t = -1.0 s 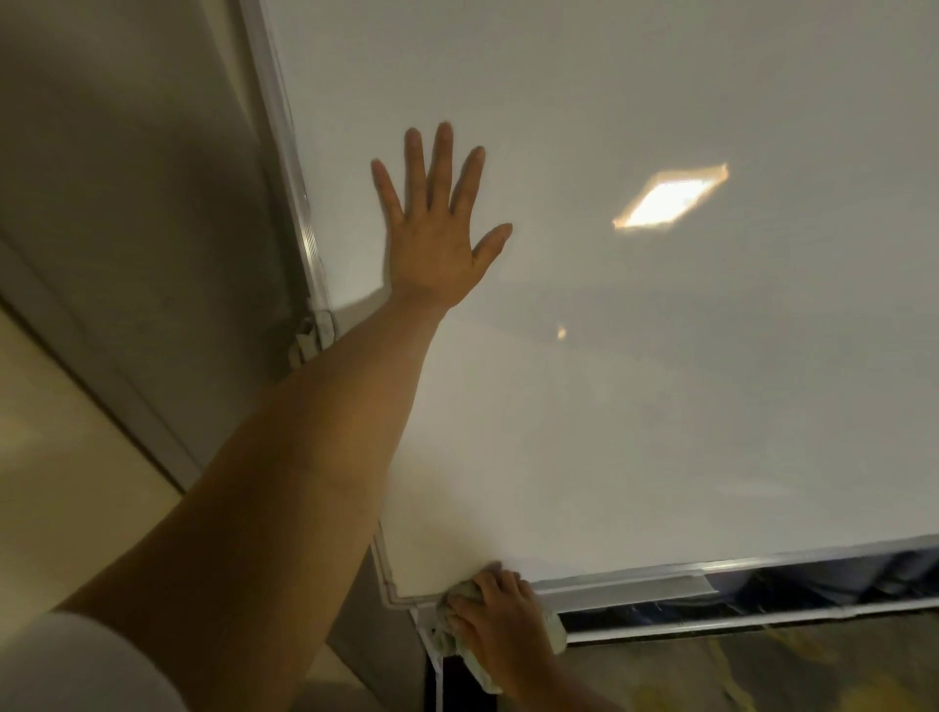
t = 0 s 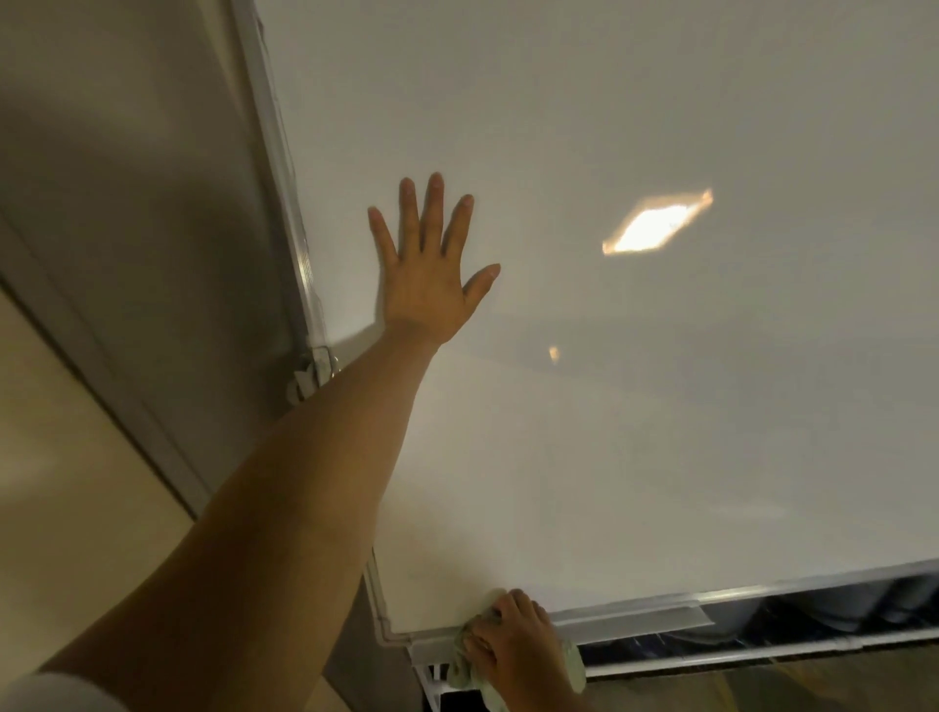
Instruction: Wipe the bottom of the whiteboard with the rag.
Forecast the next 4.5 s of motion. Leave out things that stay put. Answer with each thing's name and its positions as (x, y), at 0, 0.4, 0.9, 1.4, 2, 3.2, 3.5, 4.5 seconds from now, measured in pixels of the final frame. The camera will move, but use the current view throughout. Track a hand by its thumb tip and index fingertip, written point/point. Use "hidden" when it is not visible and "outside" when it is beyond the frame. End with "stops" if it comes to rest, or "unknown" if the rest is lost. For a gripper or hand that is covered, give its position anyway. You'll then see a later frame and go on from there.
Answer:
light green rag: (514, 661) (513, 661) (509, 664) (506, 680) (600, 665) (489, 679) (523, 687) (480, 667)
left hand: (495, 263)/(456, 193) (494, 257)/(455, 188) (497, 255)/(458, 185) (482, 274)/(455, 191) (492, 296)/(458, 196) (506, 303)/(462, 200) (515, 301)/(468, 201) (504, 306)/(442, 211)
right hand: (466, 658)/(485, 652) (467, 647)/(487, 647) (467, 621)/(481, 622) (472, 636)/(477, 628) (552, 632)/(562, 623) (460, 647)/(472, 635) (483, 641)/(492, 634) (474, 700)/(464, 670)

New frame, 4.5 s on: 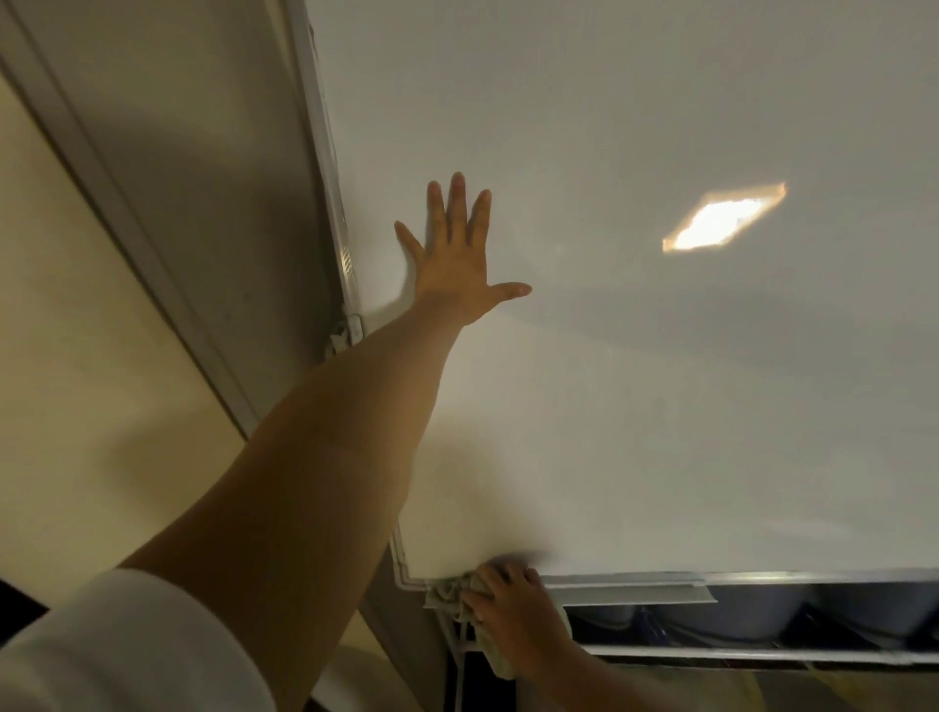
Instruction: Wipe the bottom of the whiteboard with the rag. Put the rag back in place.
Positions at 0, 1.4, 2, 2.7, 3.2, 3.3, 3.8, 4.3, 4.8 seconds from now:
light green rag: (494, 617) (830, 481) outside outside hidden hidden hidden outside outside
left hand: (530, 285)/(475, 195) (797, 310)/(769, 319) outside outside unknown
right hand: (487, 643)/(480, 618) (867, 422)/(879, 389) outside outside unknown

